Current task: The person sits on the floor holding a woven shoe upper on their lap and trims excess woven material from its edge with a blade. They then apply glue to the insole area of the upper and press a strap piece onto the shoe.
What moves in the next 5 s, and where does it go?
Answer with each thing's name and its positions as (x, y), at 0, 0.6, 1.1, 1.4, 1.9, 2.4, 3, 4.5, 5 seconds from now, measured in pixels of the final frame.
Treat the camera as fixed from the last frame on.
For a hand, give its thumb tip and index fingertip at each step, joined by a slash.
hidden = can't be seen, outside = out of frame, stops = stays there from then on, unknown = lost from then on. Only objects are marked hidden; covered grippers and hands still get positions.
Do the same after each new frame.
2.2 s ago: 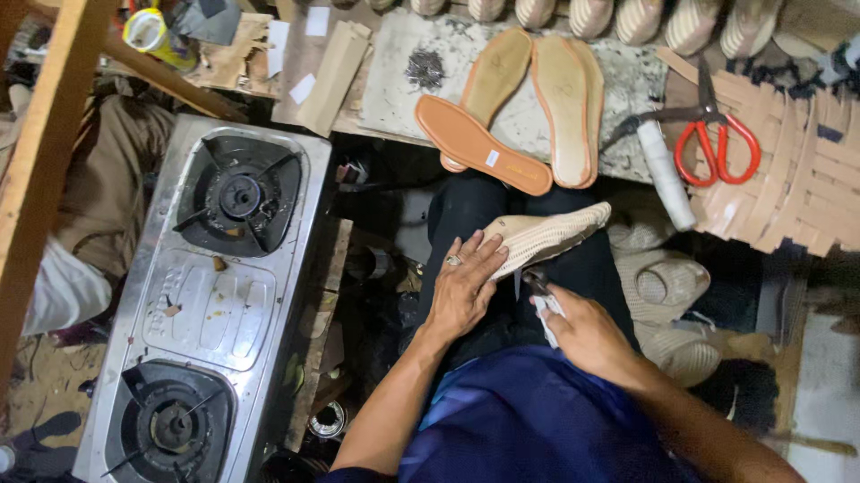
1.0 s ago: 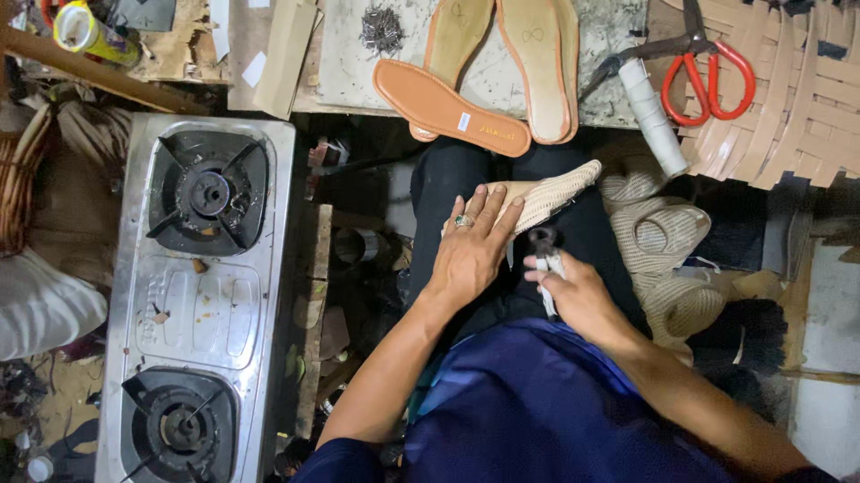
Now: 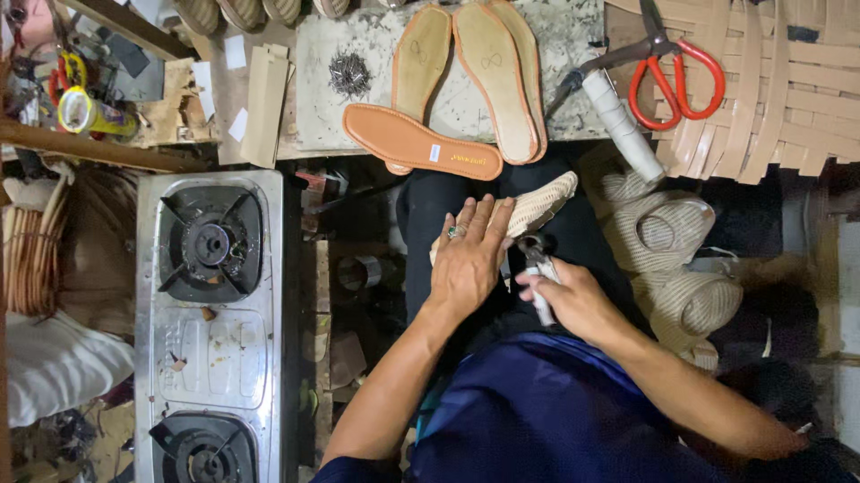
cream woven shoe on a last: (519, 215) (524, 216) (522, 220) (518, 216) (522, 216) (507, 207) (501, 203) (495, 223) (498, 229)
pincer pliers with white wrapped handles: (540, 271) (556, 252) (551, 255) (568, 249) (587, 242) (551, 213) (566, 236) (608, 215) (599, 228)
left hand: (509, 242)/(507, 198) (502, 249)/(510, 203) (528, 233)/(530, 198) (525, 227)/(525, 188) (517, 228)/(518, 179) (485, 241)/(480, 194) (443, 245)/(447, 222) (432, 257)/(437, 229) (440, 263)/(445, 235)
right hand: (533, 278)/(523, 270) (548, 264)/(545, 250) (553, 268)/(557, 256) (571, 268)/(569, 249) (552, 238)/(558, 229) (543, 225)/(554, 224) (531, 249)/(530, 237) (609, 232)/(599, 213) (609, 244)/(590, 209)

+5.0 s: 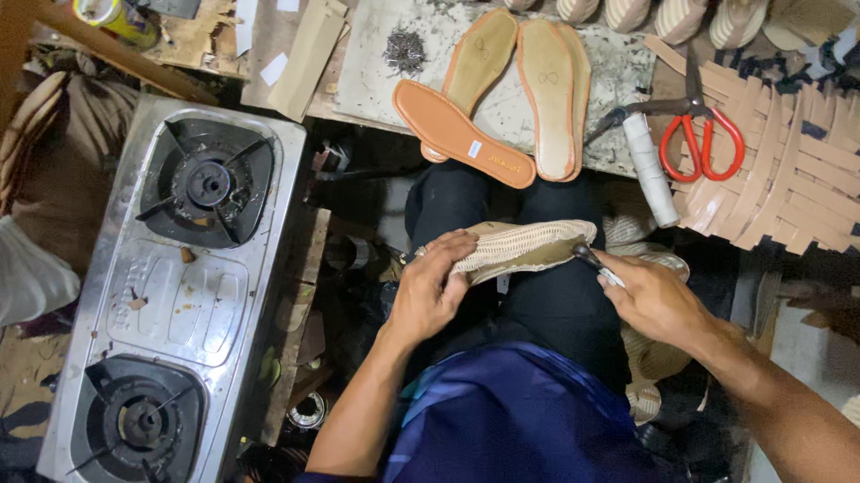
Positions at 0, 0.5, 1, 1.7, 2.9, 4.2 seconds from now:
cream woven shoe on a last: (519, 248) (514, 253) (510, 245) (537, 304) (541, 320) (557, 322)
pincer pliers with white wrapped handles: (599, 268) (572, 166) (495, 71) (568, 286) (580, 306) (593, 303)
left hand: (455, 268)/(466, 242) (472, 283)/(454, 223) (470, 271)/(450, 221) (527, 237)/(542, 237) (540, 254)/(542, 262) (568, 283)/(581, 238)
right hand: (606, 285)/(595, 249) (582, 182)/(573, 170) (505, 97)/(498, 86) (574, 299)/(555, 288) (578, 328)/(580, 319) (586, 321)/(593, 284)

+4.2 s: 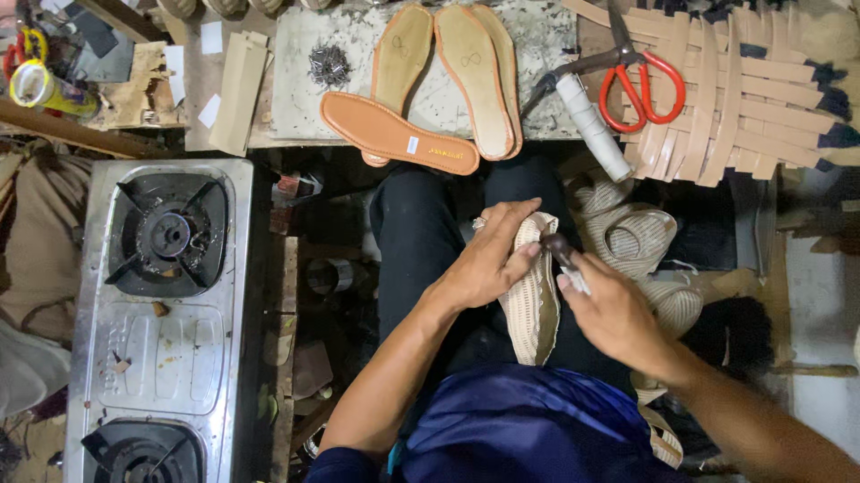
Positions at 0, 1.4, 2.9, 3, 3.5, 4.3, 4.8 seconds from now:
cream woven shoe on a last: (529, 293) (535, 310) (537, 317) (535, 315) (521, 299) (490, 281) (428, 226)
pincer pliers with white wrapped handles: (568, 267) (562, 286) (560, 300) (563, 302) (553, 277) (527, 282) (478, 254)
left hand: (533, 250)/(535, 201) (530, 270)/(539, 229) (524, 280)/(540, 244) (518, 275)/(534, 242) (495, 219)/(512, 231) (445, 216)/(465, 216) (417, 240)/(410, 210)
right hand: (565, 286)/(565, 248) (567, 309)/(568, 264) (569, 329)/(569, 275) (568, 326)/(565, 285) (554, 301)/(567, 290) (523, 288)/(537, 281) (475, 268)/(462, 247)

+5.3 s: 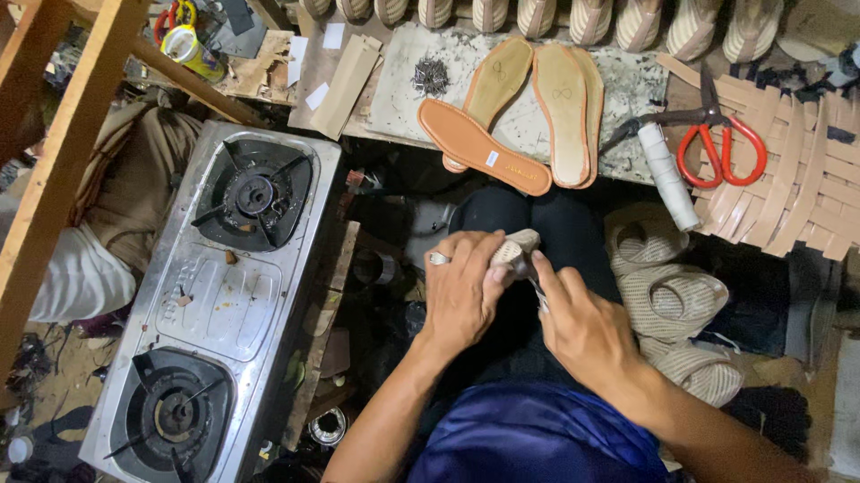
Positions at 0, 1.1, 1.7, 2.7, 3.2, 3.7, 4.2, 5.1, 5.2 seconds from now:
cream woven shoe on a last: (511, 254) (505, 267) (497, 269) (503, 266) (541, 257) (548, 253) stops
pincer pliers with white wrapped handles: (539, 290) (511, 331) (505, 326) (509, 326) (584, 378) (591, 383) stops
left hand: (502, 268)/(500, 234) (479, 296)/(488, 261) (478, 296)/(491, 269) (469, 296)/(484, 273) (487, 267)/(492, 240) (503, 287)/(497, 245) (496, 279)/(493, 240) (501, 281)/(499, 245) (502, 279)/(500, 244)
right hand: (544, 309)/(539, 255) (514, 337)/(496, 330) (502, 339)/(503, 329) (514, 345)/(520, 340) (581, 391)/(579, 364) (516, 275)/(516, 257) (500, 252)/(505, 248) (510, 261)/(509, 251) (518, 262)/(513, 248)

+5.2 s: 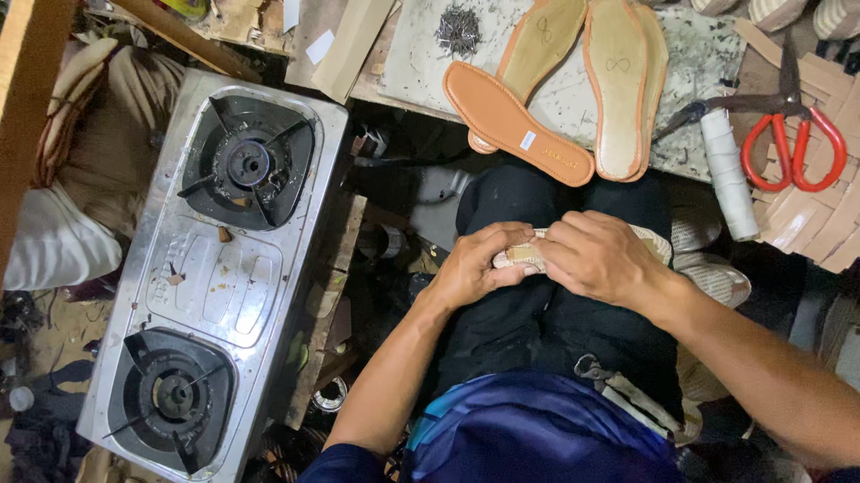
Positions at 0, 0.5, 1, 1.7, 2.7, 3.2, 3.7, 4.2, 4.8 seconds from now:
hammer with white wrapped handle: (723, 154) (717, 141) (718, 221) (580, 281) (573, 288) (586, 279) (584, 276) (574, 285) (586, 289)
left hand: (527, 275)/(528, 236) (528, 276)/(527, 244) (523, 272)/(508, 238) (525, 270)/(504, 235) (522, 271)/(505, 233) (522, 273)/(506, 234) (523, 265)/(512, 234) (498, 261)/(487, 259) (496, 272)/(492, 261)
right hand: (549, 259)/(546, 244) (703, 167)/(733, 137) (681, 238)/(681, 231) (570, 304)/(575, 282) (561, 306)/(561, 278) (572, 305)/(579, 282) (568, 298)/(572, 270) (558, 310)/(565, 299) (565, 307)/(577, 292)

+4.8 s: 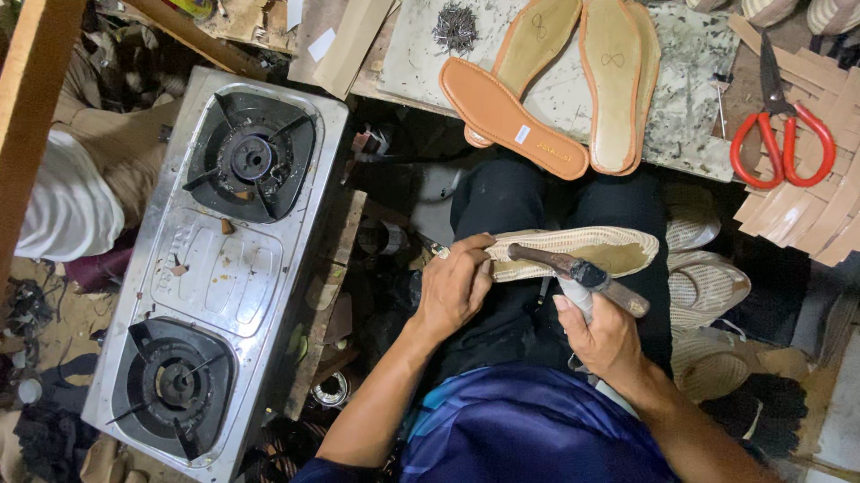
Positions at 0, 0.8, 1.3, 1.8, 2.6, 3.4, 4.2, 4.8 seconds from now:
hammer with white wrapped handle: (580, 282) (588, 269) (566, 277) (564, 272) (666, 354) (602, 292) (626, 295) (619, 285)
left hand: (491, 265)/(487, 253) (504, 278)/(498, 244) (505, 276)/(498, 238) (505, 274)/(498, 235) (519, 272)/(506, 222) (517, 268)/(504, 217) stops
right hand: (560, 301)/(572, 286) (566, 285)/(577, 262) (550, 298)/(559, 289) (548, 298)/(559, 279) (585, 334)/(586, 317) (560, 314)/(569, 292) (580, 310)/(586, 297) (594, 311)/(606, 296)

